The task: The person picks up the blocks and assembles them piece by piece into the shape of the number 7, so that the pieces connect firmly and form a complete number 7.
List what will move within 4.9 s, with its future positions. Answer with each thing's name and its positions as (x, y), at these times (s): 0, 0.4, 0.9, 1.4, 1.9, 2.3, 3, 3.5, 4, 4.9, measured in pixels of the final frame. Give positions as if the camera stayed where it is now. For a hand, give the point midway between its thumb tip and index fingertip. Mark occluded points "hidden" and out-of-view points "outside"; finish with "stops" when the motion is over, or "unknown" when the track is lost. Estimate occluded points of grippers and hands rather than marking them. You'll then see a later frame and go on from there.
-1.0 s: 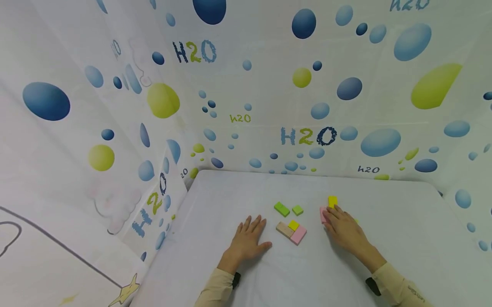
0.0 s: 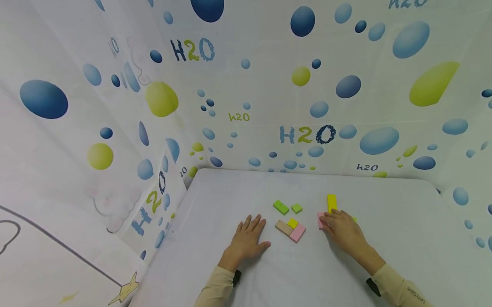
pink rectangular block: (323, 220) (323, 222) (323, 224) (322, 225) (322, 228) (321, 232) (319, 237) (318, 240) (316, 243) (312, 251)
right hand: (317, 223) (316, 225) (315, 228) (315, 230) (314, 234) (313, 238) (311, 244) (309, 247) (308, 250) (305, 259)

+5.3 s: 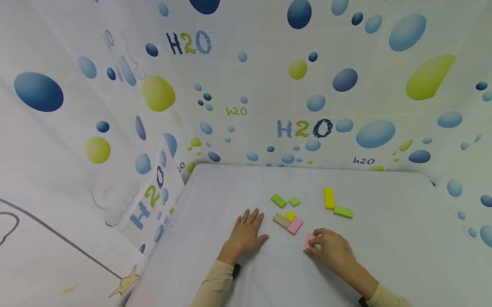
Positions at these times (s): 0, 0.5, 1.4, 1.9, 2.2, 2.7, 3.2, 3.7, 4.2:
left hand: (259, 225) (259, 225) (263, 223) (268, 224) (272, 225) (283, 233) (293, 240) (300, 242) (306, 245)
right hand: (302, 250) (302, 247) (317, 226) (324, 221) (329, 214) (333, 212) stops

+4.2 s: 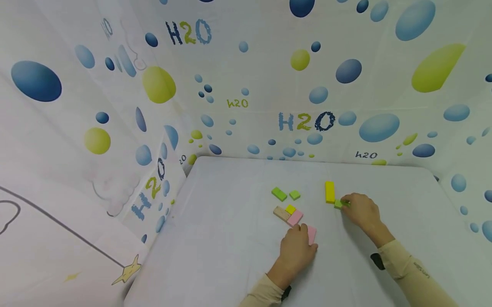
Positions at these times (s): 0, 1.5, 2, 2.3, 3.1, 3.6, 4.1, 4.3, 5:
green rectangular block: (341, 204) (333, 213) (325, 215) (321, 216) (317, 217) stops
right hand: (337, 205) (327, 211) (319, 212) (315, 213) (309, 214) (308, 215) stops

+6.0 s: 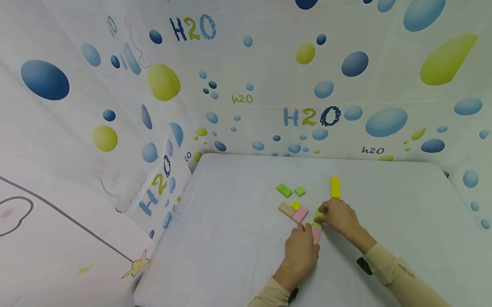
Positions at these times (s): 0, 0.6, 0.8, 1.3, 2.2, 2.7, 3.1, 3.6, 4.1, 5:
pink rectangular block: (301, 214) (301, 214) (301, 214) (301, 214) (300, 214) (303, 212) (305, 209) (307, 207) (311, 203) (315, 203)
right hand: (311, 217) (309, 221) (309, 222) (309, 222) (300, 213) (302, 212) (304, 209) (306, 205) (309, 203) (314, 203)

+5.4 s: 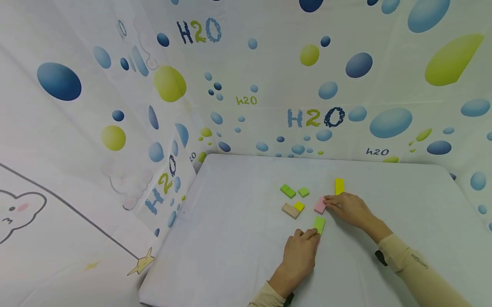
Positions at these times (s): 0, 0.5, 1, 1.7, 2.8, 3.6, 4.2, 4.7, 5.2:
right hand: (320, 205) (322, 206) (321, 207) (321, 209) (321, 206) (321, 205) (327, 197) (336, 187) (334, 184)

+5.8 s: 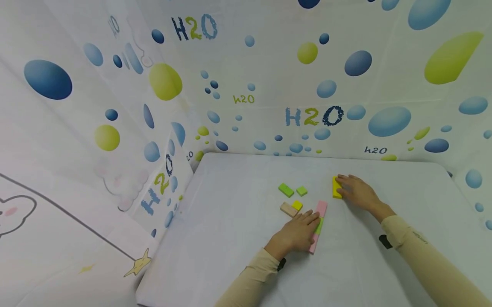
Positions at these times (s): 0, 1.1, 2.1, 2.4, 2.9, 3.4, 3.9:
long yellow block: (337, 188) (331, 188) (327, 192) stops
right hand: (332, 185) (325, 185) (321, 189) stops

